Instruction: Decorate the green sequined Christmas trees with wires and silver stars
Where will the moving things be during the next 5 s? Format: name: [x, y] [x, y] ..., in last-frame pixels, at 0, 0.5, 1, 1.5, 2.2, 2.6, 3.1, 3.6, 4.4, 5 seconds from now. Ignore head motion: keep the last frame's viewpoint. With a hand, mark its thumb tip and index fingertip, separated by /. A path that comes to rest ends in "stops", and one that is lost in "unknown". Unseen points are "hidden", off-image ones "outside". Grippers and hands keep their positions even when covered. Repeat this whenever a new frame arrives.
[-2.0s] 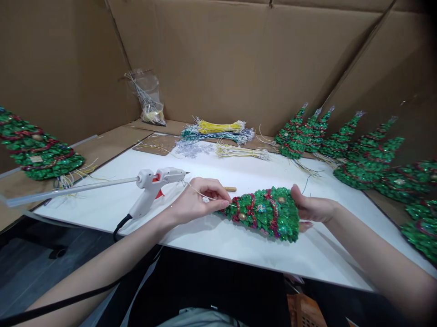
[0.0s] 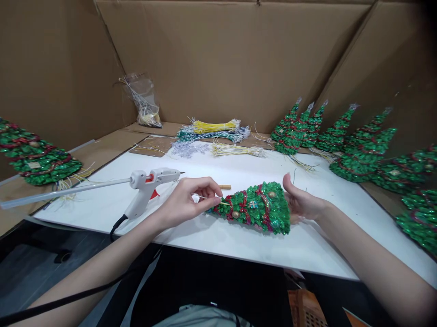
thin yellow and white wire: [220, 202] [221, 204] [222, 207] [223, 210] [226, 210] [227, 210] [303, 210] [306, 215] [315, 219] [315, 221]
left hand: [222, 200]/[220, 201] [221, 200]/[223, 195] [226, 207]/[229, 204] [222, 214]/[224, 212] [217, 209]/[215, 211] [220, 204]/[219, 211] [212, 195]/[215, 208] [217, 196]/[215, 208] [210, 188]/[210, 192] [215, 205]/[210, 210]
right hand: [283, 175]/[292, 215] [279, 191]/[288, 210] [268, 207]/[270, 211] [276, 208]/[281, 210] [283, 214]/[292, 213] [276, 213]/[284, 213] [273, 214]/[275, 218] [267, 216]/[259, 220] [264, 213]/[255, 218] [264, 214]/[257, 219]

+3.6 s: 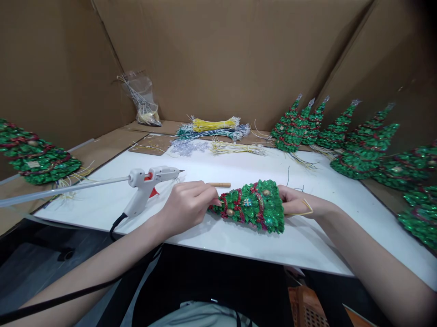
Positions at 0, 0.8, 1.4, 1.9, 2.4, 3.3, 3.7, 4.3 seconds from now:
thin yellow and white wire: [306, 213] [314, 216] [315, 218] stops
left hand: [216, 193]/[214, 205] [209, 186]/[209, 189] [214, 203]/[209, 208] [214, 204]/[205, 213] [218, 204]/[205, 203] [209, 205]/[192, 213] [142, 223]/[118, 245] [160, 199]/[149, 200]

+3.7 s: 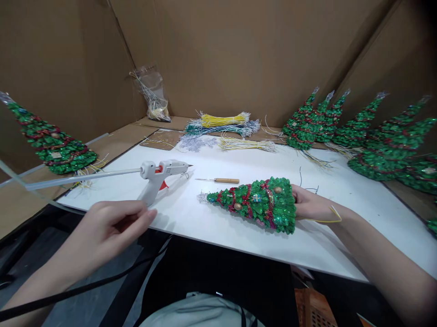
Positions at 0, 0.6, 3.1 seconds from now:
left hand: [153, 213]/[131, 233] [169, 191]/[159, 192] unknown

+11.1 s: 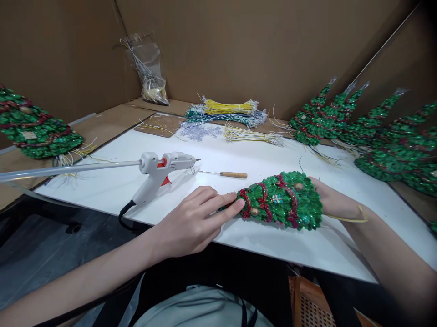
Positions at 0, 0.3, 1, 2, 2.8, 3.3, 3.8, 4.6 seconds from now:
wooden-handled awl: [226, 174] [226, 174] [226, 174] [226, 174] [226, 174] [226, 174] [226, 174] [241, 175]
thin yellow and white wire: [354, 220] [356, 222] [361, 225] stops
left hand: [218, 217]/[242, 206] [219, 220]/[244, 207] [247, 202]/[261, 183] [248, 203]/[262, 184] [224, 222]/[250, 210] [233, 248]/[248, 213] [232, 250]/[246, 214] [242, 174]/[235, 176]
right hand: [287, 209]/[285, 213] [287, 211]/[288, 214] [287, 211]/[284, 215] [286, 215]/[283, 215] [284, 212]/[289, 217] [286, 213]/[289, 217] [285, 214]/[289, 216] [286, 214]/[294, 221]

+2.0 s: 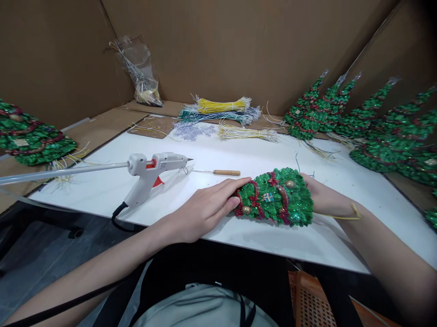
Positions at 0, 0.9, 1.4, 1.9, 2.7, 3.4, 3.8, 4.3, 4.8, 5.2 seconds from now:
wooden-handled awl: [218, 172] [218, 172] [218, 172] [218, 172] [234, 173] [222, 195] [220, 193] [193, 171] [189, 182] [190, 194]
left hand: [238, 200]/[253, 180] [214, 220]/[238, 207] [222, 245]/[236, 210] [221, 247]/[235, 210] [235, 172]/[228, 174] [232, 198]/[225, 203] [233, 198]/[229, 202] [185, 120]/[192, 192] [178, 143]/[188, 201] [166, 167]/[195, 219]
right hand: [276, 210]/[274, 211] [275, 207]/[280, 212] [277, 208]/[279, 212] [276, 209]/[279, 211] [276, 209]/[285, 216] [277, 209]/[274, 210] [278, 206]/[268, 208] [277, 207]/[268, 206] [277, 205]/[274, 210] [276, 209]/[275, 211]

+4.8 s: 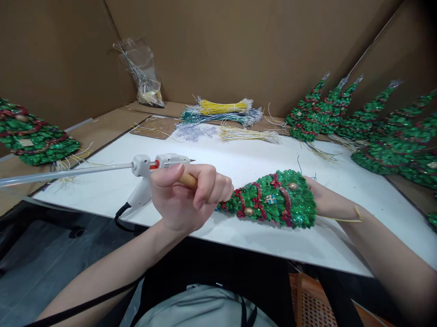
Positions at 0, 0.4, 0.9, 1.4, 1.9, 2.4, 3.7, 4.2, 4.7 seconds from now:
wooden-handled awl: [193, 183] [195, 196] [193, 198] [203, 215] [204, 215] [209, 252] [227, 286] [229, 289] [234, 295]
left hand: [185, 145]/[192, 203] [172, 169]/[199, 221] [175, 182]/[197, 221] [208, 240]/[202, 241] [203, 231]/[204, 234] [223, 300]/[213, 259] outside/[226, 269] outside/[227, 270] [265, 272]/[228, 279]
right hand: [280, 207]/[276, 212] [279, 210]/[277, 212] [279, 212]/[278, 213] [277, 211]/[278, 212] [280, 211]/[281, 213] [282, 217]/[284, 217] [281, 208]/[295, 216] [284, 210]/[296, 218] [285, 213]/[298, 217]

